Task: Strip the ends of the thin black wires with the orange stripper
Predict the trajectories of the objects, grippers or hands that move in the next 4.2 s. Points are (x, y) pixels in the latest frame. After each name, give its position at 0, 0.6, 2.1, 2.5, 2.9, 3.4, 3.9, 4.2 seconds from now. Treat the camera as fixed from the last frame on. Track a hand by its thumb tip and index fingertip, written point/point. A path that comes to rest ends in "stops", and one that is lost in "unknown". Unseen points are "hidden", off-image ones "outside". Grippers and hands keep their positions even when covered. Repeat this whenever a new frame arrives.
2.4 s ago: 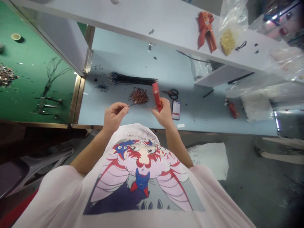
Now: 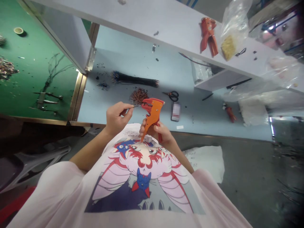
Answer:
orange wire stripper: (154, 113) (156, 109) (154, 99) (146, 102) (151, 106) (150, 107) (150, 107) (156, 105)
thin black wire: (129, 108) (137, 117) (133, 114) (134, 112) (139, 115) (134, 115) (137, 118) (138, 119)
left hand: (132, 109)/(133, 109) (137, 119)/(140, 118) (134, 115)/(135, 115) (136, 113)/(137, 112) (142, 117)/(143, 117) (136, 116)/(137, 117) (137, 119)/(138, 120) (138, 120)/(140, 121)
right hand: (154, 127)/(144, 124) (145, 117)/(147, 116) (152, 108)/(151, 104) (142, 113)/(142, 109) (144, 117)/(145, 111) (140, 116)/(143, 112) (140, 115)/(143, 113) (146, 113)/(147, 109)

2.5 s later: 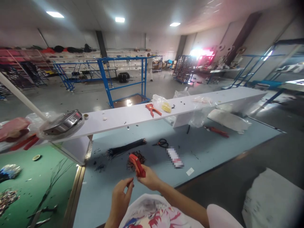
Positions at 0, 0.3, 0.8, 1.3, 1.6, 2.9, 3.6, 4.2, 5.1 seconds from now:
orange wire stripper: (138, 166) (142, 167) (141, 169) (141, 169) (145, 165) (145, 175) (143, 177) stops
thin black wire: (130, 182) (136, 183) (131, 186) (136, 189) (137, 189) (126, 176) (123, 176) (133, 185) (134, 185)
left hand: (132, 183)/(133, 180) (138, 184)/(140, 183) (134, 186)/(136, 186) (136, 189)/(138, 190) (138, 190)/(140, 190) (128, 176)/(129, 175) (126, 177)/(126, 176) (134, 186)/(138, 186) (135, 188)/(138, 189)
right hand: (139, 179)/(137, 174) (140, 182)/(139, 176) (135, 184)/(138, 177) (135, 182)/(139, 178) (140, 177)/(141, 172) (148, 188)/(143, 189) (148, 189)/(141, 191) (147, 191)/(142, 193) (144, 188)/(143, 195)

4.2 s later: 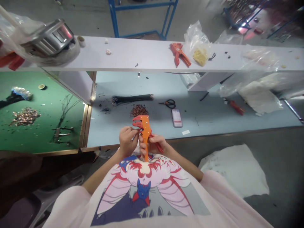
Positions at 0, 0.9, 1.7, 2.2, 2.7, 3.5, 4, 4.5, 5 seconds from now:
thin black wire: (136, 131) (137, 132) (137, 132) (137, 131) (138, 129) (132, 126) (134, 129) stops
left hand: (138, 132)/(140, 133) (137, 134)/(141, 135) (138, 134)/(141, 135) (138, 133)/(141, 132) (140, 130)/(140, 131) (135, 126)/(133, 126) (135, 130)/(135, 131) (136, 132)/(136, 133) (137, 132)/(138, 133)
right hand: (150, 140)/(144, 139) (148, 137)/(145, 141) (147, 137)/(145, 142) (146, 133)/(146, 140) (145, 131)/(147, 139) (148, 131)/(144, 136) (151, 136)/(144, 139) (151, 137)/(144, 139) (148, 137)/(145, 140)

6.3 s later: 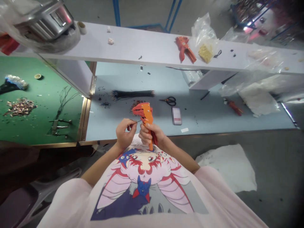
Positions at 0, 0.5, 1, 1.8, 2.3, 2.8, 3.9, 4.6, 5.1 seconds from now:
orange wire stripper: (148, 117) (146, 116) (148, 128) (144, 121) (149, 123) (154, 125) (155, 122) (155, 119) (154, 116)
thin black wire: (134, 123) (128, 118) (121, 129) (125, 128) (133, 115) (122, 131) (131, 127) (152, 120) (150, 124)
left hand: (135, 124)/(136, 125) (130, 118)/(129, 119) (124, 129)/(123, 131) (127, 124)/(126, 124) (135, 114)/(135, 115) (123, 130)/(123, 130) (133, 127)/(132, 129) (153, 122)/(154, 123) (150, 126)/(152, 125)
right hand: (146, 124)/(148, 131) (141, 117)/(143, 119) (150, 132)/(152, 129) (146, 125)/(145, 123) unknown

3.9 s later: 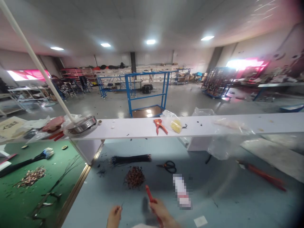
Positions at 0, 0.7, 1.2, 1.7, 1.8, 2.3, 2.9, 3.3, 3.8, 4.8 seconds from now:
orange wire stripper: (151, 199) (147, 193) (144, 189) (143, 190) (142, 191) (146, 198) (146, 188) (145, 189) (146, 190) (146, 191)
thin black wire: (121, 207) (143, 196) (138, 202) (135, 206) (131, 203) (125, 191) (126, 184) (127, 184) (128, 186) (130, 189)
left hand: (123, 207)/(122, 212) (143, 199)/(145, 201) (138, 205)/(142, 204) (132, 209)/(137, 209) (130, 204)/(134, 204) (127, 191)/(127, 191) (127, 185)/(128, 183) (128, 186)/(129, 184) (129, 188)/(131, 186) (132, 190)/(134, 190)

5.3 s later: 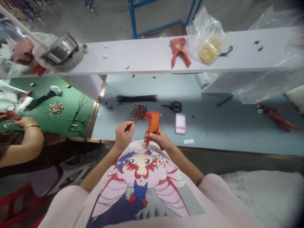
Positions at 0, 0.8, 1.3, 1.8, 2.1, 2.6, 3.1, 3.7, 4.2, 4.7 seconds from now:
orange wire stripper: (154, 124) (160, 115) (151, 108) (150, 127) (150, 127) (150, 128) (150, 129) (150, 129) (152, 123) (157, 121)
thin black wire: (132, 124) (123, 126) (125, 123) (131, 124) (132, 125) (131, 126) (131, 126) (131, 126) (130, 127) (136, 133)
left hand: (133, 125)/(135, 125) (124, 127)/(126, 127) (126, 126)/(128, 123) (133, 125)/(133, 125) (134, 125)/(134, 126) (133, 127)/(134, 127) (132, 128)/(133, 126) (132, 128)/(133, 127) (131, 128)/(132, 127) (137, 134)/(138, 134)
right hand: (150, 134)/(148, 130) (152, 124)/(154, 121) (149, 117)/(150, 111) (150, 141)/(145, 136) (150, 142)/(144, 137) (149, 140)/(145, 139) (148, 140)/(145, 140) (146, 139)/(149, 145) (147, 137)/(146, 131) (146, 131)/(147, 130)

